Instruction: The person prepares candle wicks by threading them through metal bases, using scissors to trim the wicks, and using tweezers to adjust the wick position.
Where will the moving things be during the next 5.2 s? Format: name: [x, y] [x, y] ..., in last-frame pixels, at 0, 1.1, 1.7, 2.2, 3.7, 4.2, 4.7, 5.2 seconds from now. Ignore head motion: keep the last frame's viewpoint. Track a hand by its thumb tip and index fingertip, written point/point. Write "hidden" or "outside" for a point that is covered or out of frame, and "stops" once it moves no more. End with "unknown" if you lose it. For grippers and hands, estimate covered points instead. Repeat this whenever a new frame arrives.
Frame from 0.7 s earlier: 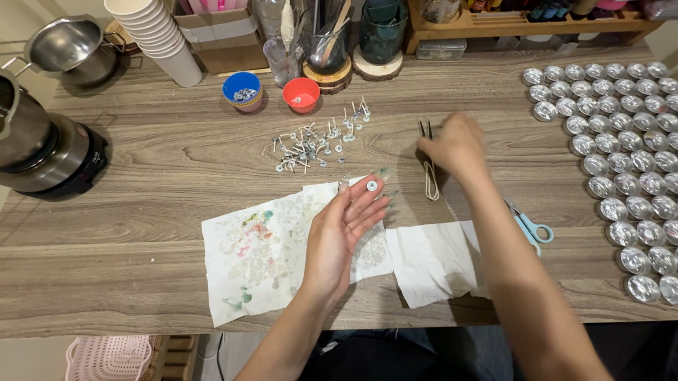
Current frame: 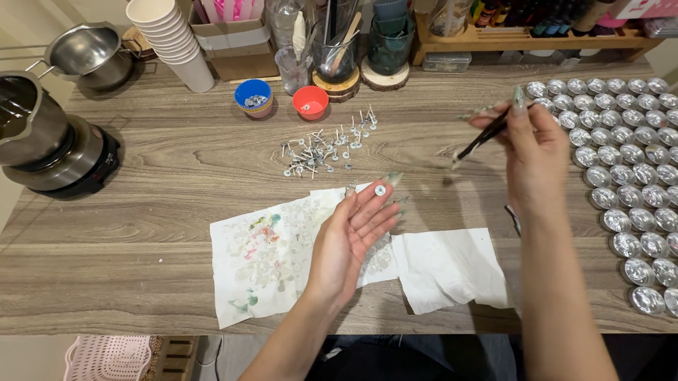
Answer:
black tweezers: [489, 131] [431, 226] [433, 257] [457, 223] hidden hidden [460, 242] [460, 242]
looped white wick string: [453, 159] [437, 190] [437, 190] [437, 190] [408, 244] [418, 243] [408, 245] [402, 241]
round metal wick base: [379, 190] [396, 195] [393, 210] [368, 192] [381, 196] [386, 198] [399, 205] [402, 206]
left hand: [348, 196]/[379, 185] [359, 200]/[391, 188] [390, 213]/[392, 192] [367, 200]/[367, 182] [357, 199]/[378, 190] [365, 201]/[385, 194] [373, 207]/[395, 199] [381, 213]/[400, 200]
right hand: [503, 108]/[490, 112] [418, 229]/[424, 214] [415, 237]/[397, 239] [428, 234]/[433, 223] [424, 216]/[411, 214] [425, 208]/[415, 229] [414, 212]/[409, 234] [408, 213]/[398, 230]

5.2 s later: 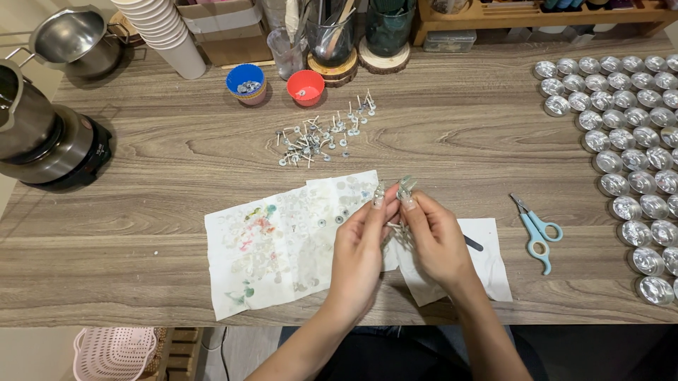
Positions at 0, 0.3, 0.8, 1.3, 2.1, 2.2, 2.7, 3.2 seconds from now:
looped white wick string: [400, 232] [400, 230] [404, 224] [404, 225] [405, 257] [406, 260] [419, 282] [419, 289]
round metal wick base: [400, 195] [400, 197] [405, 196] hidden hidden hidden [421, 226] [415, 233]
left hand: [378, 203]/[398, 189] [380, 203]/[397, 191] [382, 206]/[403, 191] [394, 218]/[403, 197] [401, 225]/[396, 195] [404, 228]/[401, 199] [415, 240]/[413, 215] [412, 247]/[415, 226]
right hand: [407, 203]/[397, 219] [407, 203]/[406, 213] [416, 196]/[413, 217] [411, 195]/[412, 215] [413, 229]/[398, 218] [416, 225]/[399, 221] [421, 228]/[407, 238] [424, 240]/[416, 249]

